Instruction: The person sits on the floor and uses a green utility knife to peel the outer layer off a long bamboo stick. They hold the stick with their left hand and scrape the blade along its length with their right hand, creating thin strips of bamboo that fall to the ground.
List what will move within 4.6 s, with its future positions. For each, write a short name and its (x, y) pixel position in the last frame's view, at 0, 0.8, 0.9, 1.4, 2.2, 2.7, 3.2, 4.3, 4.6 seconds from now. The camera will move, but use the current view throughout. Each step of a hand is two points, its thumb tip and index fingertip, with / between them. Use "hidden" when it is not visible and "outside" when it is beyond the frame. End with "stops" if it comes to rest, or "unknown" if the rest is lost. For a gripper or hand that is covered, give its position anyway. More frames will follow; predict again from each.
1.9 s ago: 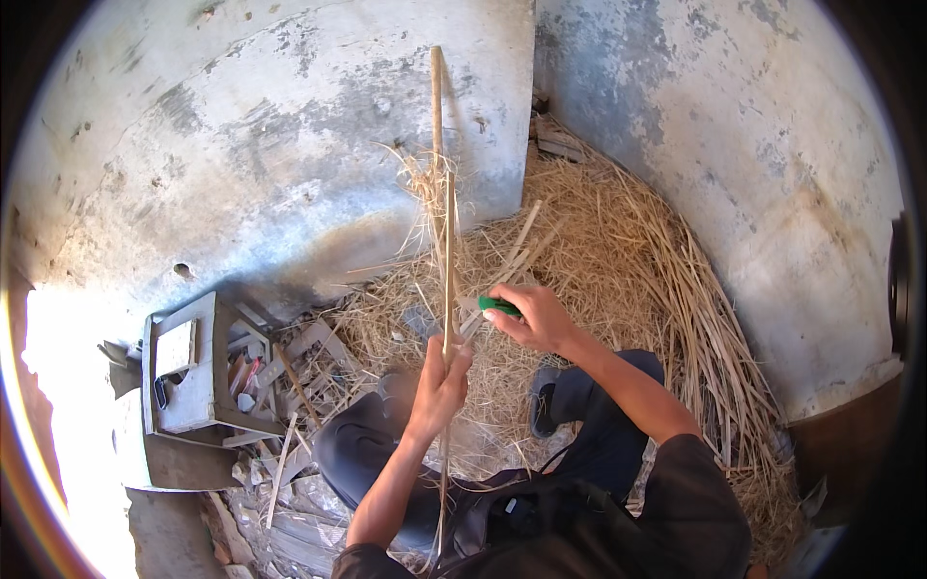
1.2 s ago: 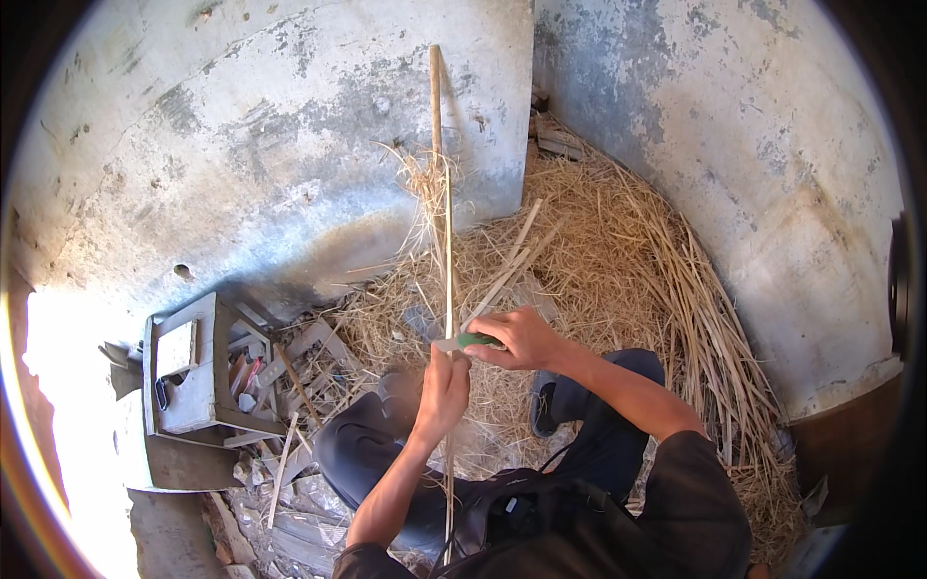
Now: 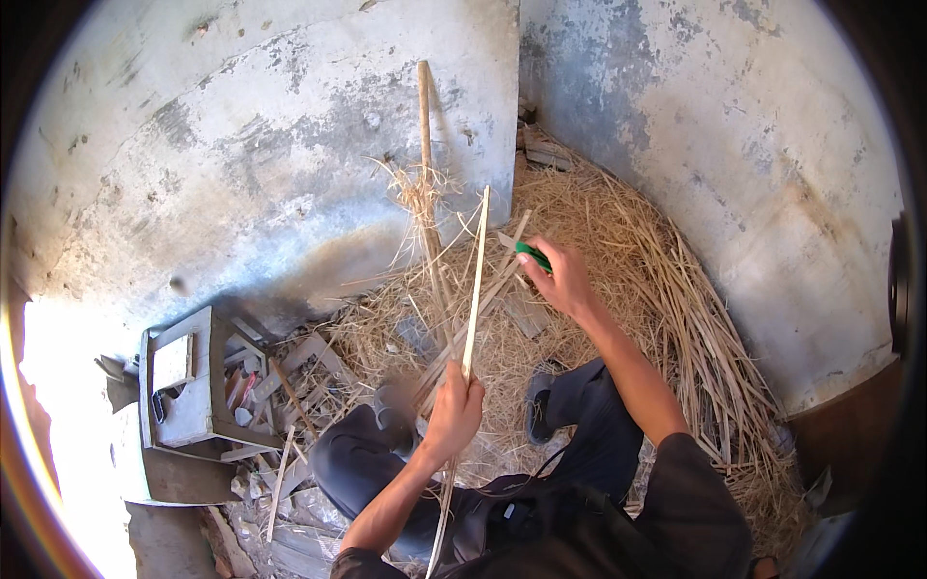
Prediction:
flat split bamboo strip: (465, 373) (538, 386) (535, 385) (534, 378) (521, 380) (541, 421) (514, 383) (521, 391) (501, 400)
green utility knife: (530, 252) (556, 411) (558, 411) (551, 423) (539, 418) (621, 305) (539, 421) (575, 369) (612, 340)
left hand: (474, 379)/(467, 377) (540, 444)/(520, 407) (537, 450)/(516, 415) (525, 446)/(510, 416) (512, 448)/(502, 432) (515, 481)/(507, 467) (501, 452)/(489, 437) (508, 476)/(497, 467) (492, 467)/(481, 462)
right hand: (520, 255)/(525, 251) (542, 421)/(546, 398) (544, 422)/(548, 400) (537, 435)/(541, 411) (529, 430)/(535, 404) (607, 309)/(608, 295) (528, 435)/(530, 412) (566, 379)/(571, 358) (598, 343)/(597, 327)

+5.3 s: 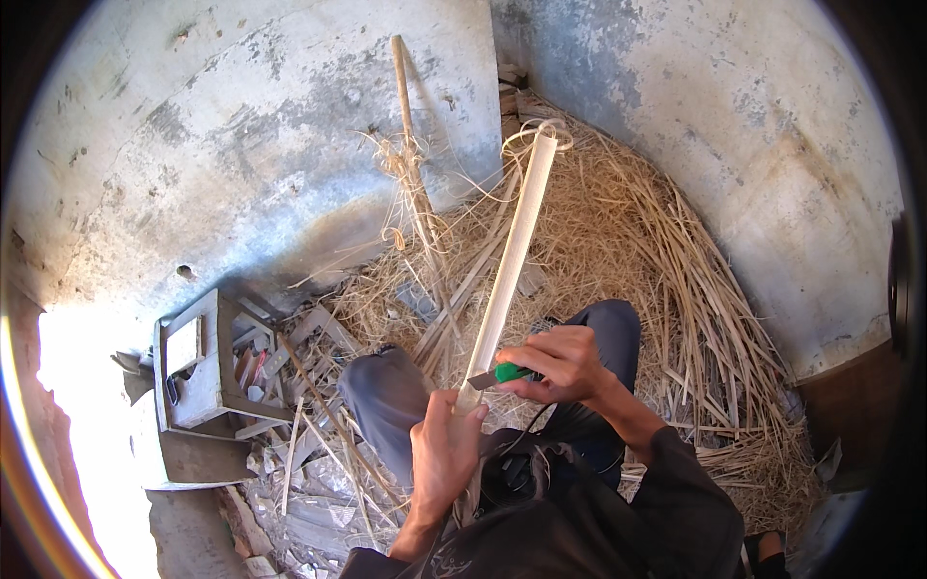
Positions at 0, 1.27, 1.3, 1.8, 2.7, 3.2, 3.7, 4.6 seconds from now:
flat split bamboo strip: (491, 330) (488, 335) (488, 335) (477, 333) (495, 372) (487, 332) (491, 333) (478, 345)
green utility knife: (510, 372) (512, 371) (510, 373) (499, 381) (590, 253) (505, 378) (510, 373) (513, 363)
left hand: (481, 409)/(462, 404) (470, 406)/(465, 407) (470, 405)/(467, 406) (467, 404)/(461, 402) (476, 439)/(472, 441) (478, 409)/(460, 402) (473, 408)/(466, 408) (475, 416)/(454, 412)
right hand: (499, 386)/(503, 359) (503, 382)/(506, 356) (500, 386)/(503, 359) (491, 396)/(496, 366) (572, 263)/(581, 248) (494, 392)/(500, 365) (498, 386)/(507, 360) (500, 375)/(505, 352)

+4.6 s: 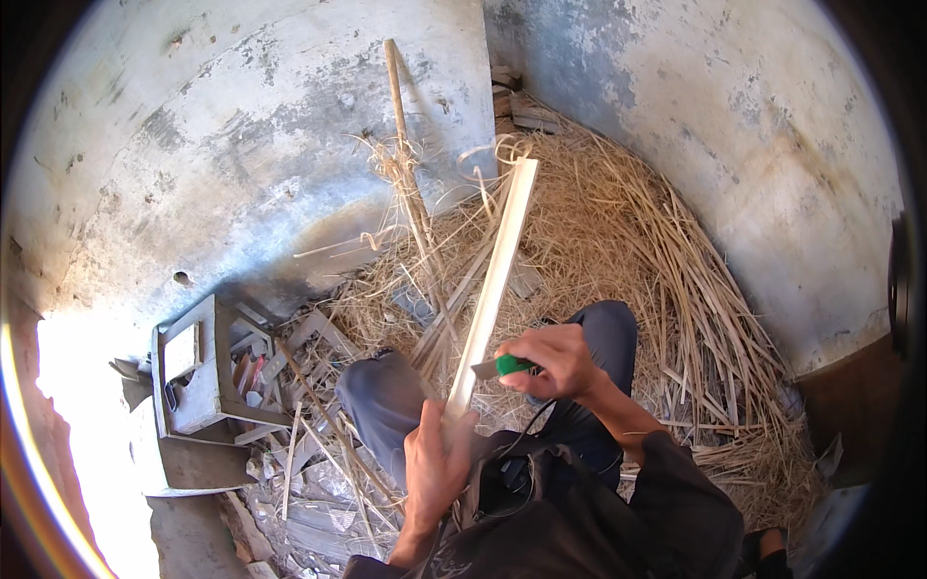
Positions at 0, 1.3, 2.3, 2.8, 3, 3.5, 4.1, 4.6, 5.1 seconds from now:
flat split bamboo strip: (475, 347) (491, 346) (484, 336) (486, 337) (487, 340) (467, 377) (486, 346) (469, 342) (503, 340)
green utility knife: (510, 365) (513, 373) (500, 380) (500, 375) (504, 373) (601, 256) (540, 306) (516, 147) (425, 193)
left hand: (473, 418)/(452, 415) (478, 425)/(459, 429) (474, 414)/(451, 412) (478, 414)/(454, 413) (478, 418)/(455, 418) (462, 434)/(447, 437) (475, 397)/(452, 377) (472, 364)/(471, 360) (509, 347)/(503, 338)
right hand: (497, 377)/(502, 354) (500, 386)/(511, 357) (488, 394)/(497, 367) (490, 389)/(501, 359) (493, 387)/(505, 357) (596, 263)/(588, 257) (494, 329)/(490, 319) (499, 158)/(494, 167) (402, 200)/(405, 207)

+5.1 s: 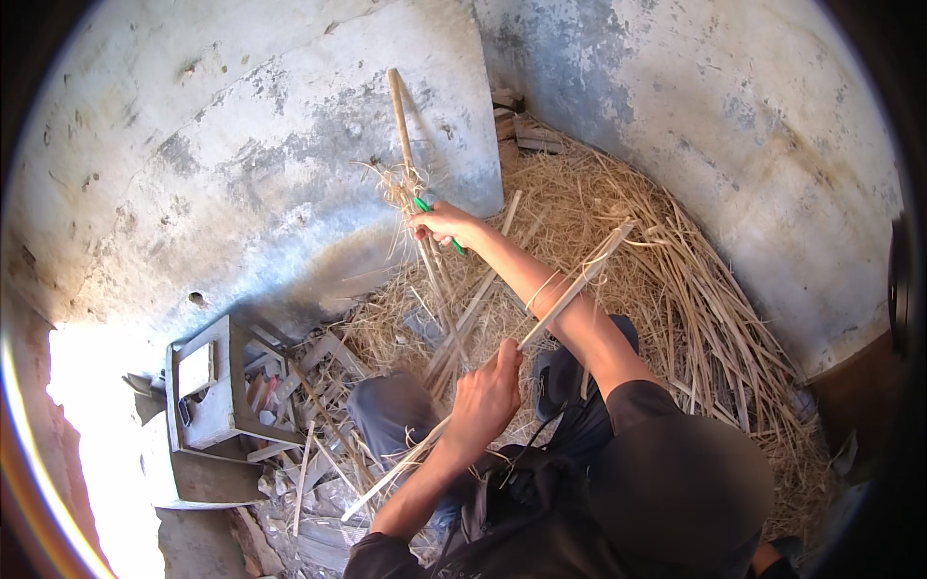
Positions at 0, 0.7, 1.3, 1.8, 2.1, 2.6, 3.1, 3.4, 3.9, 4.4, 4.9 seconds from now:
flat split bamboo strip: (507, 356) (412, 335) (485, 335) (477, 332) (478, 334) (469, 387) (473, 356) (477, 356) (476, 376) (462, 384) (470, 363)
green utility knife: (432, 217) (517, 240) (518, 357) (509, 356) (511, 360) (613, 237) (507, 369) (506, 367) (513, 360) (530, 340) (500, 378)
left hand: (513, 362)/(507, 354) (413, 375)/(426, 384) (486, 376)/(490, 378) (475, 374)/(484, 386) (473, 382)/(484, 393) (467, 423)/(479, 426) (477, 395)/(485, 391) (477, 393)/(478, 392) (473, 408)/(475, 412) (466, 415)/(459, 420) (473, 402)/(462, 411)
right hand: (410, 225)/(413, 231) (509, 219)/(490, 233) (508, 370)/(511, 346) (502, 368)/(509, 342) (505, 370)/(510, 341) (605, 246)/(606, 237) (503, 380)/(501, 357) (500, 378)/(504, 354) (508, 371)/(511, 345) (517, 351)/(522, 335) (490, 390)/(495, 368)

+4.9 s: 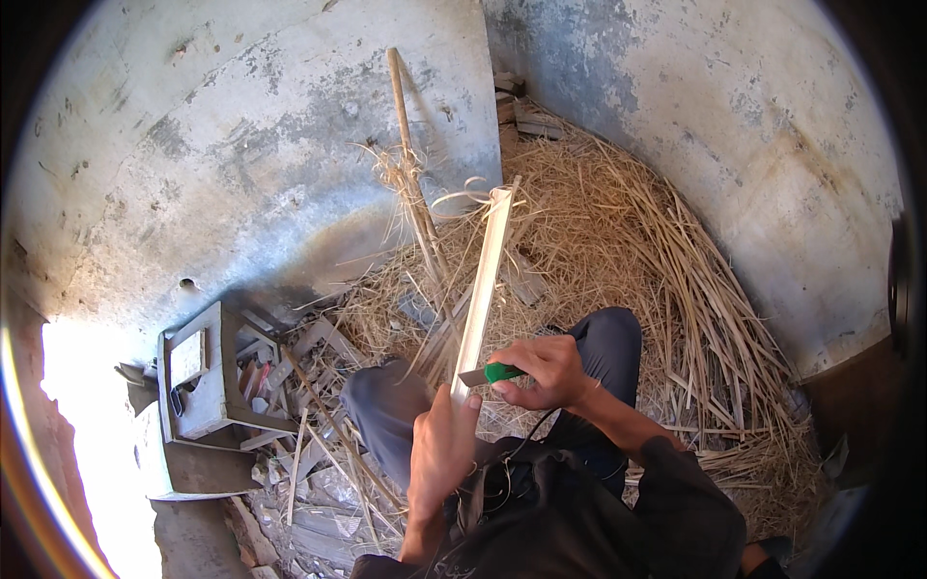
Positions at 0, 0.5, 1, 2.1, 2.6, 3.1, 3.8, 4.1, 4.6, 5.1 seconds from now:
flat split bamboo strip: (469, 356) (474, 356) (475, 365) (476, 379) (490, 402) (444, 386) (463, 354) (465, 348) (466, 360) (473, 399)
green utility knife: (500, 372) (506, 368) (507, 376) (523, 343) (570, 261) (562, 279) (486, 373) (487, 372) (497, 357) (599, 244)
left hand: (472, 397)/(460, 406) (477, 403)/(466, 405) (476, 415)/(465, 425) (476, 421)/(468, 425) (490, 441)/(482, 442) (452, 413)/(442, 428) (476, 401)/(457, 408) (482, 401)/(464, 402) (478, 412)/(465, 412) (470, 427)/(468, 445)
right hand: (490, 384)/(495, 361) (497, 379)/(506, 352) (500, 382)/(506, 357) (514, 351)/(519, 330) (560, 263)/(560, 248) (549, 282)/(559, 278) (480, 384)/(484, 362) (479, 383)/(486, 360) (492, 368)/(501, 342) (590, 249)/(587, 243)

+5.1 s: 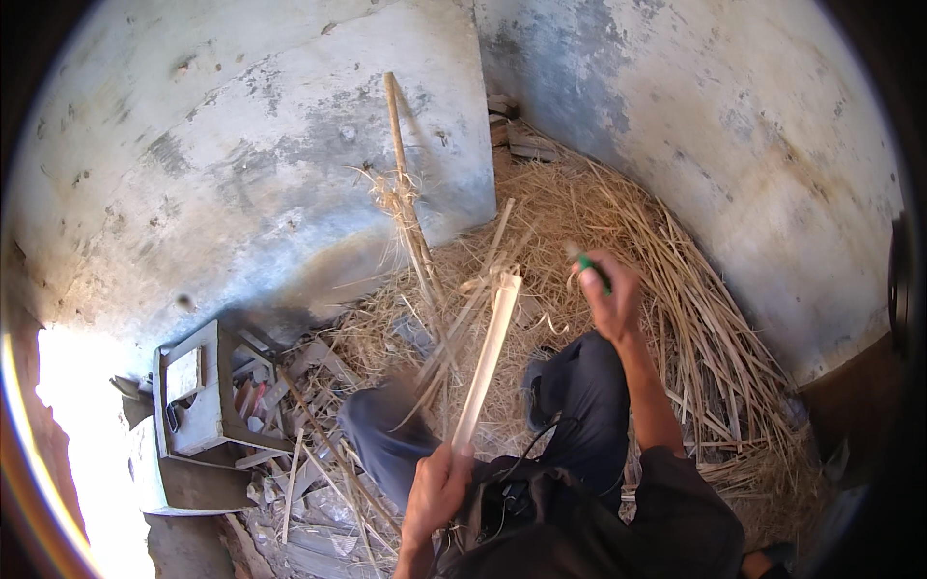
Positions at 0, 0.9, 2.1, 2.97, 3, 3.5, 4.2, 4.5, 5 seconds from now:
flat split bamboo strip: (468, 420) (477, 411) (469, 399) (459, 399) (462, 396) (467, 391) (470, 417) (466, 419) (451, 416)
green utility knife: (589, 266) (554, 305) (511, 365) (514, 371) (506, 378) (495, 390) (538, 325) (543, 306) (573, 267)
left hand: (466, 446)/(464, 465) (465, 440)/(469, 472) (456, 436)/(460, 467) (457, 430)/(454, 442) (458, 429)/(455, 441) (459, 428)/(464, 430) (461, 449)/(465, 450) (458, 451)/(463, 448) (449, 444)/(447, 455)
right hand: (580, 272)/(578, 266) (542, 310)/(544, 292) (501, 378)/(510, 355) (508, 377)/(513, 357) (502, 386)/(507, 366) (488, 403)/(497, 379) (525, 334)/(534, 314) (533, 314)/(540, 292) (564, 271)/(565, 266)

